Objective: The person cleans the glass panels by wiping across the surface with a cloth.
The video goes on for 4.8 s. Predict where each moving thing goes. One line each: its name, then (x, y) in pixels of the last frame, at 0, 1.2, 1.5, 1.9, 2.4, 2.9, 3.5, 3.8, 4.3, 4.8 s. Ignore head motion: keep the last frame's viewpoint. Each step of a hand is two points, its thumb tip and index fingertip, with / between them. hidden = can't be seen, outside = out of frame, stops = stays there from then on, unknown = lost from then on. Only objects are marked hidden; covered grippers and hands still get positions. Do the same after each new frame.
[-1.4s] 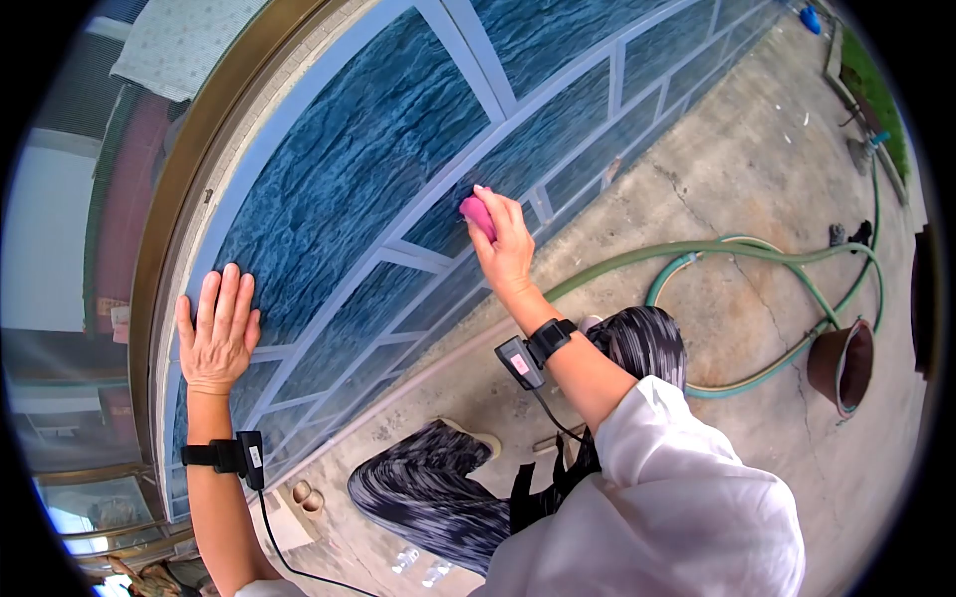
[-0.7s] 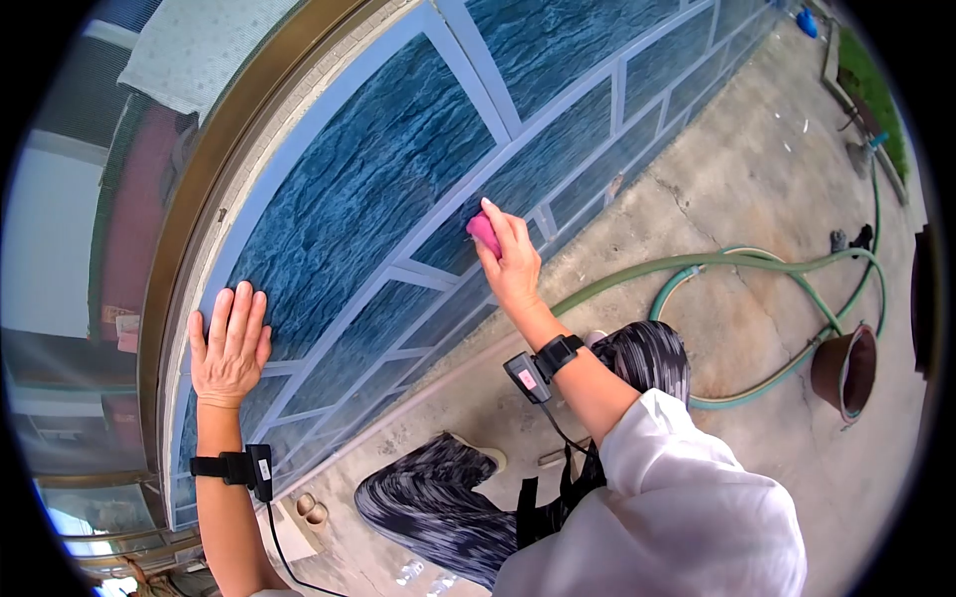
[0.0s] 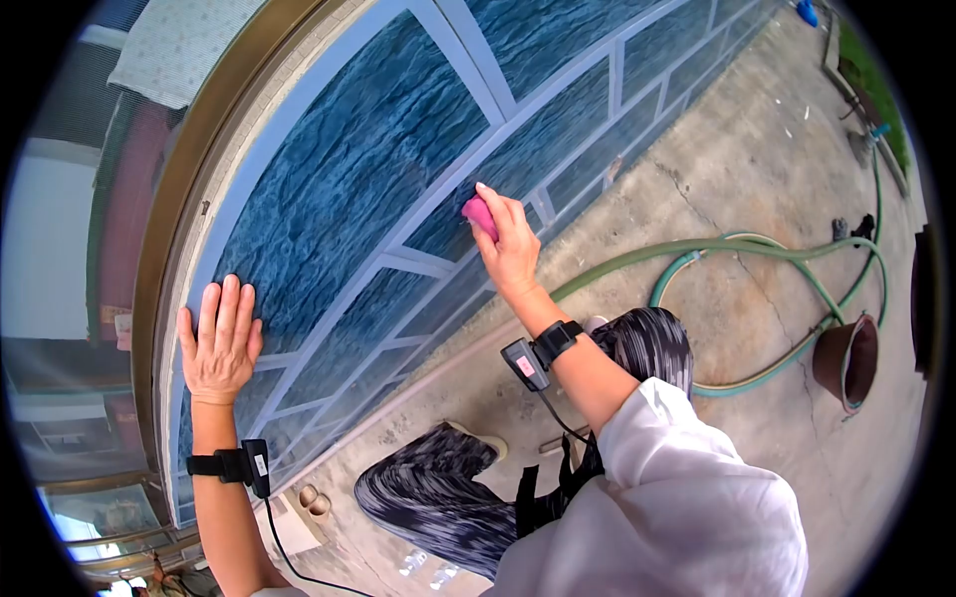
pink cleaning cloth: (480, 215) (454, 236) (593, 84) (496, 202) (470, 276) (472, 234) (450, 282) (412, 316) (444, 314) (443, 308)
right hand: (477, 222)/(483, 190) (452, 229)/(476, 216) (598, 65)/(604, 77) (498, 173)/(520, 170) (485, 250)/(487, 257) (485, 206)/(494, 217) (467, 252)/(472, 264) (424, 276)/(416, 284) (443, 273)/(436, 282) (449, 271)/(441, 276)

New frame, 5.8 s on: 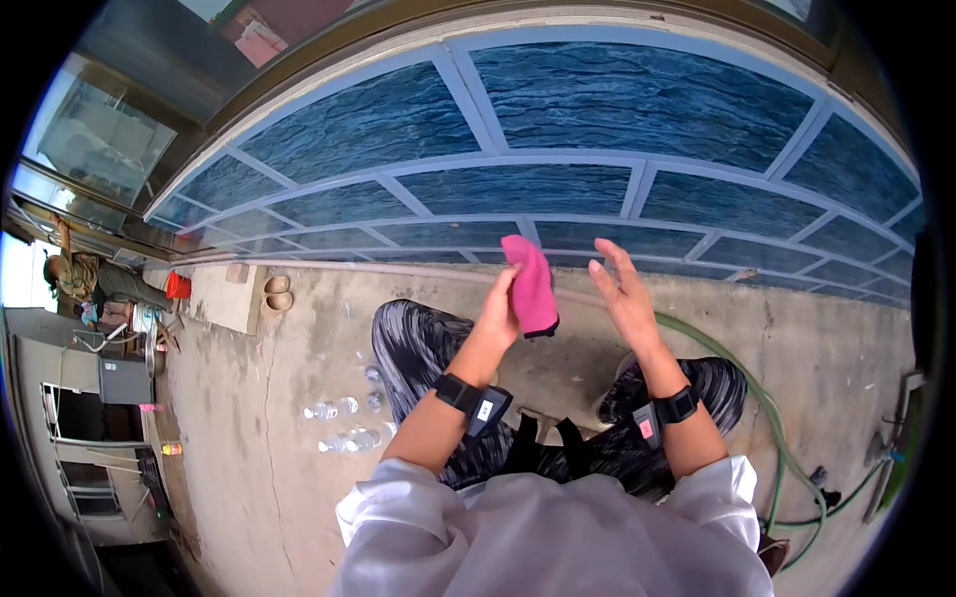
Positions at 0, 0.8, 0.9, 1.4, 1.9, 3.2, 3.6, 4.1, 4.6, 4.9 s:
pink cleaning cloth: (530, 285) (691, 156) (692, 112) (360, 121) (310, 163) (316, 130) (308, 139) (336, 129) (473, 80) (501, 70)
left hand: (509, 255)/(524, 252) (673, 159)/(715, 147) (707, 133)/(742, 125) (357, 118)/(346, 101) (297, 147)/(283, 153) (293, 109)/(285, 123) (286, 119)/(280, 131) (299, 109)/(294, 120) (466, 62)/(437, 57) (482, 72)/(476, 46)
right hand: (591, 268)/(600, 245) (618, 280)/(614, 270) (619, 278)/(614, 268) (598, 294)/(593, 282) (582, 302)/(576, 288) (578, 320)/(575, 304) (584, 324)/(581, 306) stops

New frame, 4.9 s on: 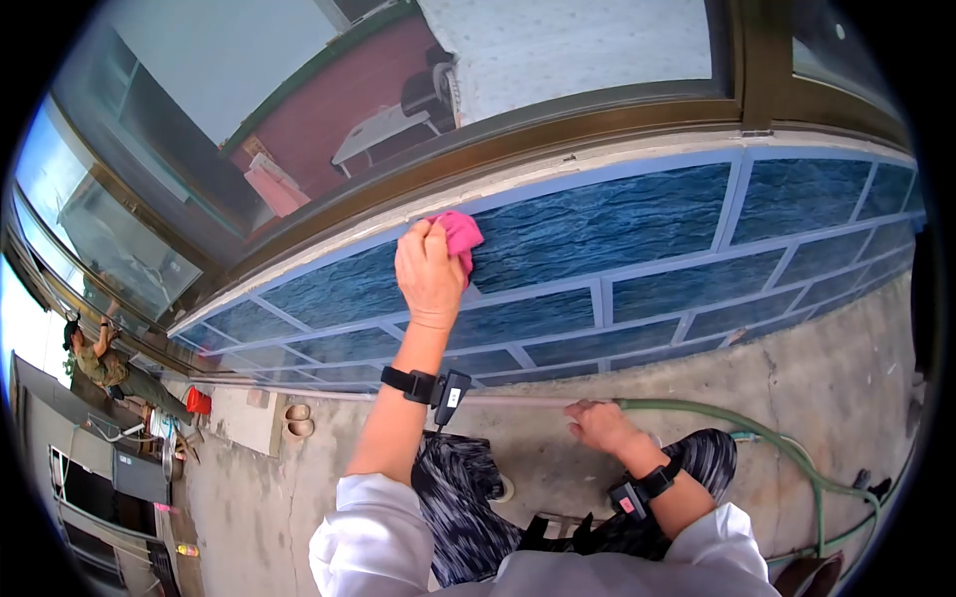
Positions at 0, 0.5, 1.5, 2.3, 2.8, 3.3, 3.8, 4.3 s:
pink cleaning cloth: (456, 239) (471, 245) (674, 209) (593, 214) (633, 175) (717, 192) (701, 191) (709, 233)
left hand: (442, 242)/(433, 223) (459, 248)/(461, 232) (685, 209)/(694, 194) (599, 216)/(610, 196) (630, 183)/(647, 158) (730, 202)/(737, 187) (701, 194)/(712, 176) (718, 231)/(727, 219)
right hand: (574, 428)/(572, 413) (572, 426)/(569, 411) (575, 418)/(574, 407) (573, 419)/(572, 408) (576, 416)/(574, 411) (581, 414)/(579, 399) (579, 418)/(575, 409) (595, 409)/(590, 403)

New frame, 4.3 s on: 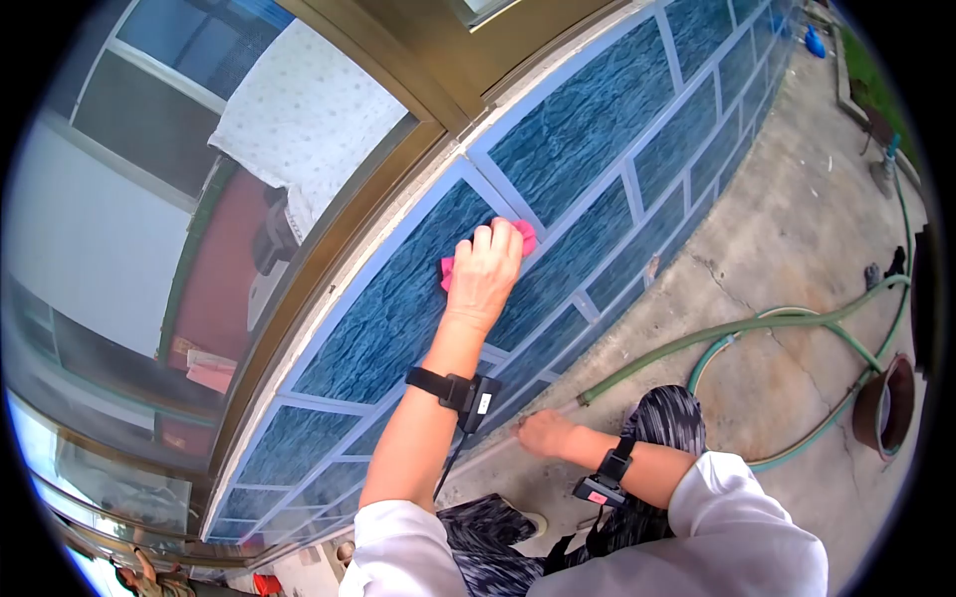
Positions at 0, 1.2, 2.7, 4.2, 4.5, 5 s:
pink cleaning cloth: (491, 251) (300, 396) (357, 410) (325, 385) (322, 383) (303, 392)
left hand: (501, 241)/(502, 224) (305, 397)/(292, 386) (368, 470)/(382, 460) (392, 455)/(407, 449) stops
right hand: (526, 438)/(522, 434) (516, 449)/(510, 436) (372, 423)/(347, 434) (341, 382)/(311, 391) (339, 382)/(308, 388) (319, 397)/(289, 401)

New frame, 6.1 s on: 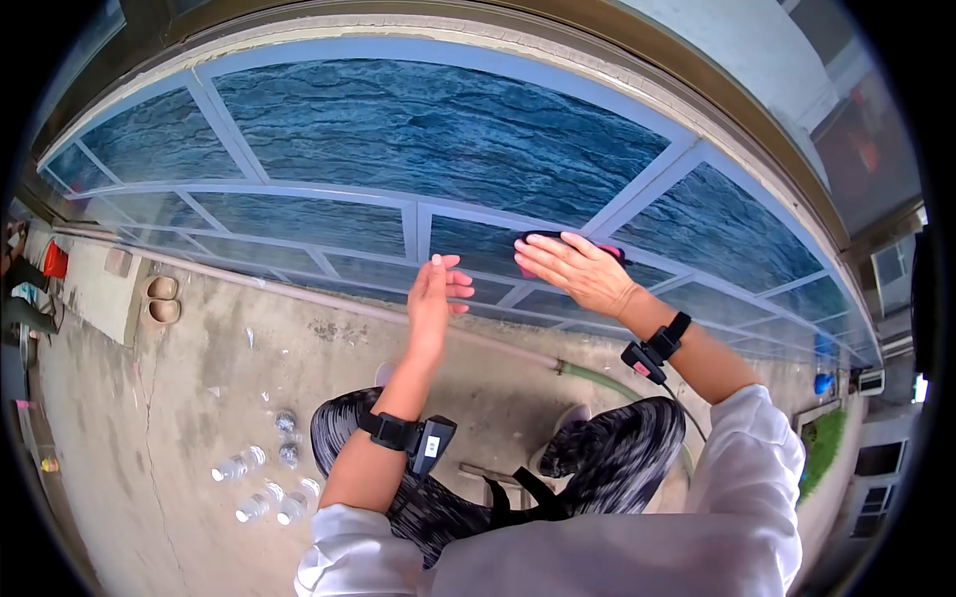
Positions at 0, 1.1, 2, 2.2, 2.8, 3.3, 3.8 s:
pink cleaning cloth: (571, 249) (614, 262) (709, 289) (762, 304) (581, 281) (498, 250) (449, 213)
left hand: (436, 256)/(458, 260) (358, 246)/(357, 239) (406, 234)/(390, 231) (406, 234)/(390, 232) (375, 237)/(369, 233) (327, 248)/(328, 240) (321, 246)/(323, 238)
right hand: (563, 273)/(525, 249) (606, 276)/(580, 255) (723, 285)/(747, 292) (779, 301)/(787, 302) (610, 273)/(630, 283) (465, 260)/(439, 240) (430, 254)/(397, 232)

